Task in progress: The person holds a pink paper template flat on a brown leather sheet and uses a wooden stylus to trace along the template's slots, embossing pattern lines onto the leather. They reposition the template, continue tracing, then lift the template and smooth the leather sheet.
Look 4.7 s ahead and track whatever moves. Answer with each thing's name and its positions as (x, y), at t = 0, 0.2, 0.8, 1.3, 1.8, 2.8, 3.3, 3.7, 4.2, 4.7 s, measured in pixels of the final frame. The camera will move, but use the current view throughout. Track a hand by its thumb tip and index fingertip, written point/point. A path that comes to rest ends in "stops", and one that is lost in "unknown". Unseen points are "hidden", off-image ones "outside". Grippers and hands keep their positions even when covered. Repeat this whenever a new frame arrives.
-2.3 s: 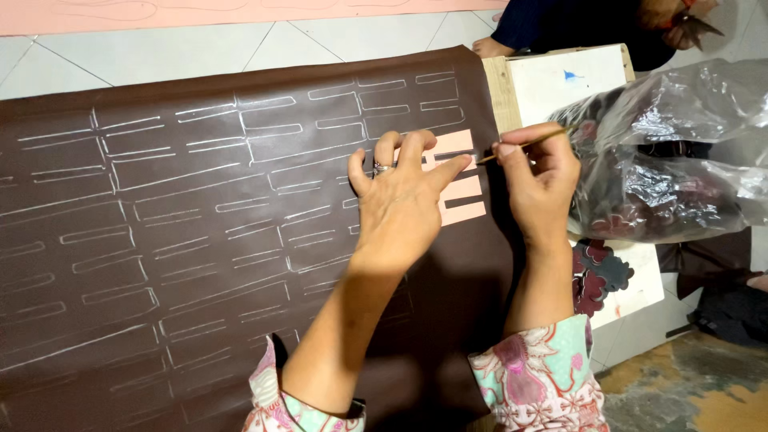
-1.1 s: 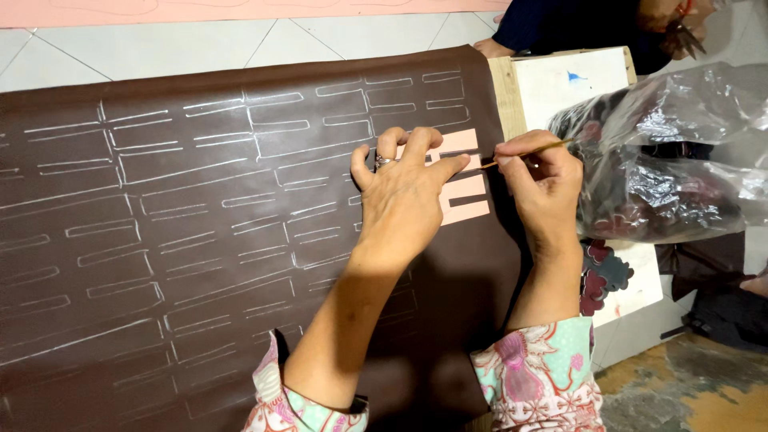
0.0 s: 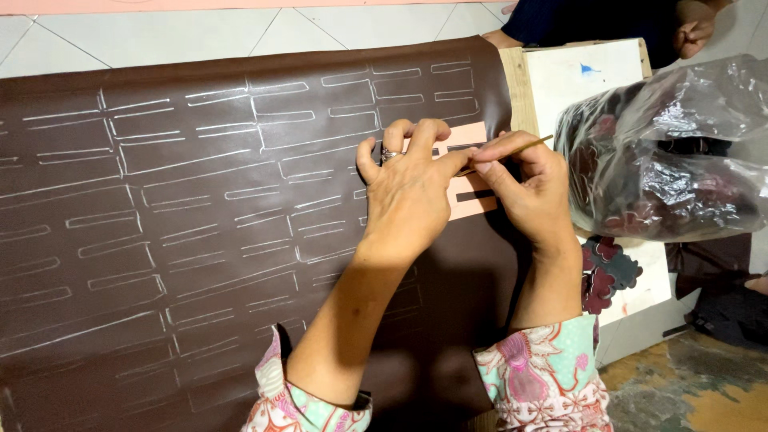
thin wooden stylus: (509, 154) (521, 148) (541, 148) (543, 148) (542, 177) (541, 174) (541, 173) (551, 180) (512, 191) (521, 188)
left hand: (441, 175)/(471, 160) (437, 179)/(473, 160) (477, 191)/(471, 162) (475, 188)/(478, 157) (462, 185)/(483, 182) (473, 182)/(482, 185) (465, 186)/(482, 184) (452, 183)/(481, 182) (470, 187)/(482, 180) (453, 185)/(483, 180)
right hand: (481, 162)/(483, 157) (495, 156)/(498, 150) (513, 153)/(520, 145) (516, 153)/(521, 145) (515, 167)/(521, 163) (517, 165)/(524, 162) (518, 169)/(522, 166) (526, 172)/(536, 169) (486, 186)/(489, 183) (499, 184)/(502, 182)

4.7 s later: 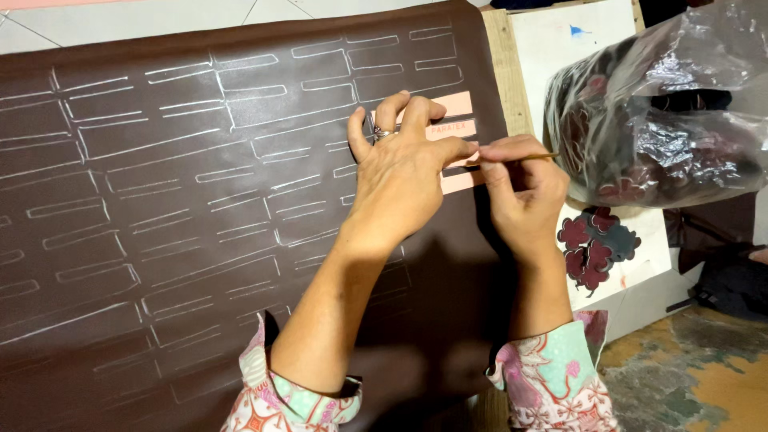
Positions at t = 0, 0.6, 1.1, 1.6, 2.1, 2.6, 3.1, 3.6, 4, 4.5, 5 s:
thin wooden stylus: (510, 160) (535, 151) (516, 158) (506, 159) (530, 153) (548, 153) (538, 155) (551, 186) (514, 200) (504, 208) (530, 196)
left hand: (439, 160)/(471, 153) (441, 162)/(472, 153) (460, 166)/(472, 152) (446, 174)/(471, 156) (434, 178)/(472, 153) (433, 177)/(472, 153) (432, 177)/(470, 151) (437, 182)/(472, 150) stops
right hand: (488, 156)/(491, 154) (512, 148)/(518, 142) (484, 159)/(493, 153) (477, 161)/(481, 157) (505, 151)/(509, 144) (519, 150)/(530, 144) (511, 152)/(521, 144) (525, 177)/(538, 171) (486, 197)/(493, 191) (470, 199)/(477, 198) (505, 184)/(509, 180)

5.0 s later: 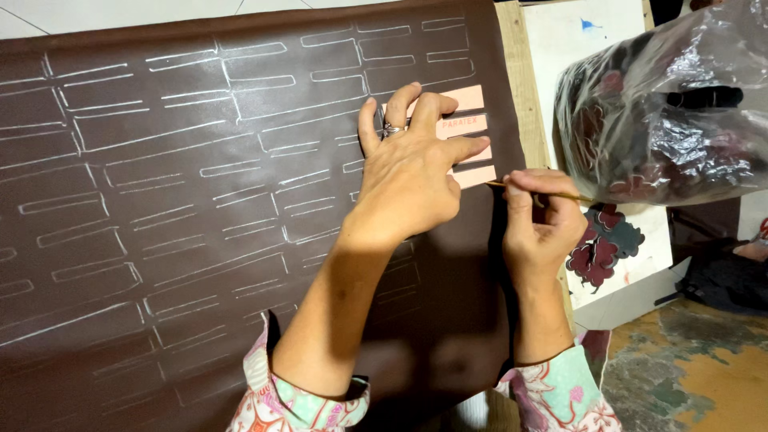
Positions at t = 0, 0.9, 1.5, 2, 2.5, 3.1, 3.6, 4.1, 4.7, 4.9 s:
thin wooden stylus: (540, 192) (552, 182) (552, 185) (517, 195) (510, 196) (480, 210) (476, 210) (478, 203) (510, 188) (543, 178)
left hand: (444, 178)/(482, 146) (471, 179)/(480, 153) (471, 180)/(481, 153) (445, 181)/(479, 150) (433, 177)/(470, 149) (439, 182)/(469, 155) (440, 182)/(470, 156) (439, 181)/(469, 158) stops
right hand: (514, 180)/(518, 176) (527, 169)/(537, 167) (528, 175)/(538, 173) (490, 191)/(495, 189) (479, 191)/(484, 191) (448, 202)/(453, 202) (437, 209)/(443, 205) (443, 202)/(446, 200) (483, 186)/(487, 182) (519, 170)/(532, 165)

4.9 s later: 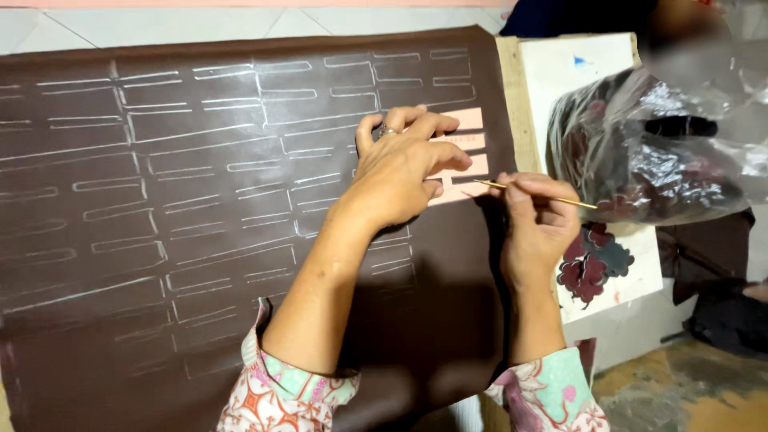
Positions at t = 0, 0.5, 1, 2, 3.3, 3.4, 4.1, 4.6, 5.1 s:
thin wooden stylus: (535, 194) (505, 174) (513, 173) (454, 181) (450, 174) (450, 173) (456, 168) (472, 162) (498, 149)
left hand: (438, 193)/(463, 172) (447, 209)/(444, 192) (496, 278)/(458, 196) (502, 282)/(463, 221) (496, 280)/(464, 209) (494, 279)/(462, 212) (493, 276)/(467, 198) (500, 274)/(459, 200) (499, 272)/(459, 196)
right hand: (513, 186)/(525, 182) (486, 171)/(494, 162) (492, 169)/(501, 158) (434, 197)/(431, 194) (431, 181)/(426, 180) (429, 179)/(426, 179) (434, 177)/(430, 176) (453, 171)/(452, 169) (475, 153)/(481, 147)

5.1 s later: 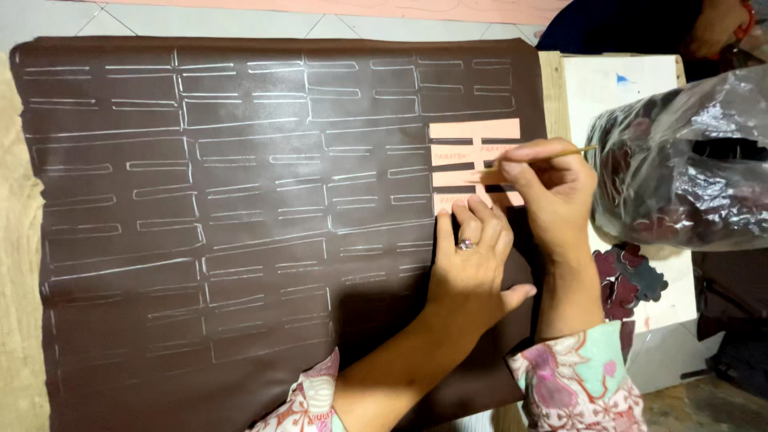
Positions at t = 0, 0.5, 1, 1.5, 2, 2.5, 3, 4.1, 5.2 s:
pink slotted paper template: (478, 166) (478, 165) (478, 164) (477, 164) (476, 165) (480, 164) (552, 123) (558, 112) (497, 254)
thin wooden stylus: (535, 160) (493, 160) (492, 157) (526, 153) (562, 151) (520, 157) (579, 141) (640, 159) (527, 278)
left hand: (526, 286)/(491, 204) (521, 284)/(504, 210) (521, 286)/(512, 200) (526, 288)/(496, 210) (537, 271)/(518, 263) (554, 292)/(513, 301) (542, 329)/(507, 323) (551, 308)/(514, 314) (426, 154)/(438, 185)
right hand: (511, 163)/(517, 156) (473, 166)/(472, 160) (475, 161)/(471, 158) (503, 155)/(502, 151) (538, 145)/(532, 128) (474, 188)/(487, 138) (548, 134)/(570, 116) (593, 125)/(628, 118) (475, 277)/(510, 229)

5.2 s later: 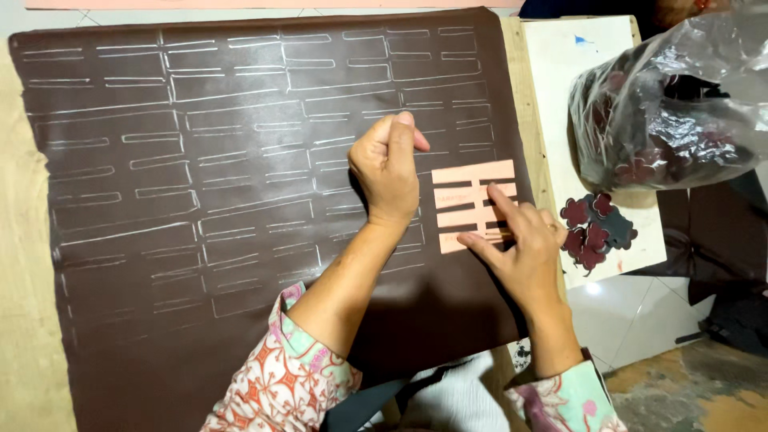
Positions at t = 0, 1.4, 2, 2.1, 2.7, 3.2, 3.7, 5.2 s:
pink slotted paper template: (476, 206) (487, 219) (496, 248) (511, 278) (505, 288) (505, 288) (505, 288) (449, 195)
thin wooden stylus: (510, 235) (503, 215) (508, 214) (529, 230) (552, 260) (542, 239) (537, 235) (495, 225)
brown leather sheet: (278, 206) (278, 206) (278, 206) (278, 206) (324, 203) (329, 205) (306, 208) (278, 220)
left hand: (404, 117)/(419, 148) (439, 295)/(430, 237) (150, 299)/(68, 266) (134, 318)/(60, 292) (135, 298)/(89, 292) (118, 267)/(88, 270) (86, 278)/(12, 260) (451, 222)/(448, 166)
right hand: (462, 239)/(492, 190) (469, 211)/(487, 185) (470, 213)/(479, 179) (498, 218)/(510, 187) (523, 257)/(545, 243) (519, 226)/(531, 229) (514, 228)/(531, 223) (476, 225)/(475, 207)

